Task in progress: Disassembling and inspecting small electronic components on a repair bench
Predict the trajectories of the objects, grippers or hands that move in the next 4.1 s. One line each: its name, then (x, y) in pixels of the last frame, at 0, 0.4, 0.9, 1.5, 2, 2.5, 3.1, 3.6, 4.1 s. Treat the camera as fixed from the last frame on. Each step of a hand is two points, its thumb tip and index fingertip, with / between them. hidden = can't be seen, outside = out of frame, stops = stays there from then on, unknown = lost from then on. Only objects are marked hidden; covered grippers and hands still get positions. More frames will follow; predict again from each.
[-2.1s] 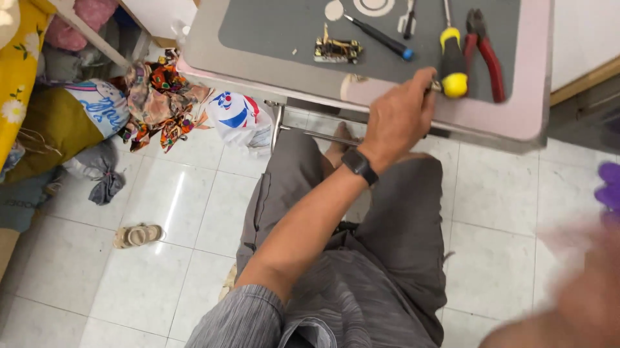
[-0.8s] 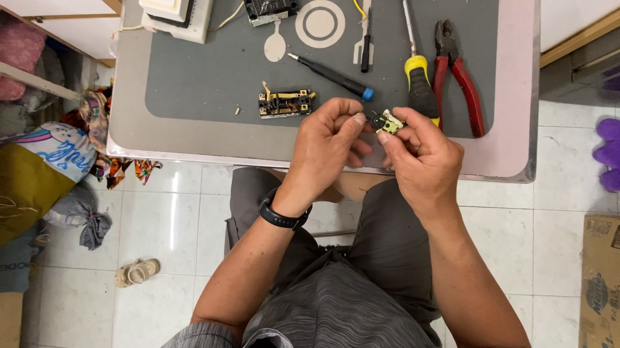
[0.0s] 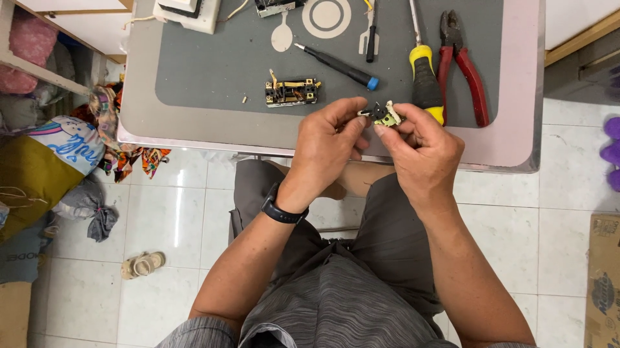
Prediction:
yellow-green metal bracket with white lever: (388, 116) (389, 117) (391, 113) (388, 117) (385, 114) (381, 113) (375, 117) stops
small black plastic toggle: (374, 112) (372, 112) (375, 118) (372, 117) (372, 119) (369, 117) (358, 106) (343, 129) (340, 127)
left hand: (362, 119)/(365, 102) (358, 111)/(366, 95) (370, 115)/(375, 94) (377, 128)/(376, 95) (374, 130)/(371, 91) (360, 112)/(366, 97) (353, 104)/(359, 90) (340, 132)/(339, 127) (315, 142)/(319, 136)
right hand: (382, 125)/(396, 105) (385, 127)/(396, 104) (394, 123)/(397, 99) (389, 123)/(391, 98) (387, 117)/(388, 93) (383, 119)/(387, 101) (386, 118)/(392, 104) unknown

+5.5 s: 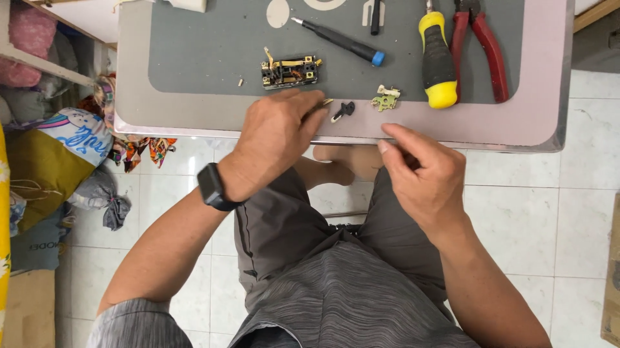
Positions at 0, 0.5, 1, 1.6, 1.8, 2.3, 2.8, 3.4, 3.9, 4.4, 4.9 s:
small black plastic toggle: (344, 110) (344, 110) (344, 110) (344, 110) (349, 111) (348, 127) (378, 160) (423, 172) (361, 180) (389, 168) (380, 125)
small brass pin: (326, 102) hidden hidden hidden (266, 151) (291, 128) hidden hidden (355, 101) (349, 93) (342, 86)
left hand: (321, 113)/(325, 98) (334, 108)/(333, 104) (265, 83)/(272, 82) (262, 139)/(260, 130) (268, 158)/(267, 144) (291, 134)/(290, 125) (346, 107)/(350, 106) (377, 84)/(392, 81) (361, 179)/(372, 162) (343, 121)/(354, 101) (335, 96)/(330, 70)

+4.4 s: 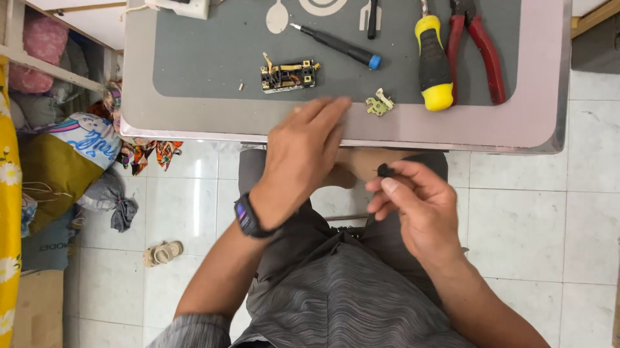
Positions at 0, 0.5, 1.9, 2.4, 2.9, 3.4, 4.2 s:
small black plastic toggle: (386, 171) (375, 128) (359, 119) (363, 132) (361, 134) (360, 135) (353, 143)
small brass pin: (342, 97) (336, 90) (332, 119) (342, 132) (341, 132) (344, 131) (343, 142)
left hand: (338, 124)/(348, 105) (330, 100)/(325, 75) (324, 112)/(330, 105) (335, 132)/(342, 123) (331, 129)/(337, 122) (337, 130)/(341, 124) (336, 133)/(332, 141)
right hand: (385, 185)/(384, 166) (376, 145)/(376, 116) (362, 137)/(361, 107) (362, 147)/(370, 125) (364, 141)/(369, 124) (358, 144)/(363, 125) (352, 152)/(349, 138)

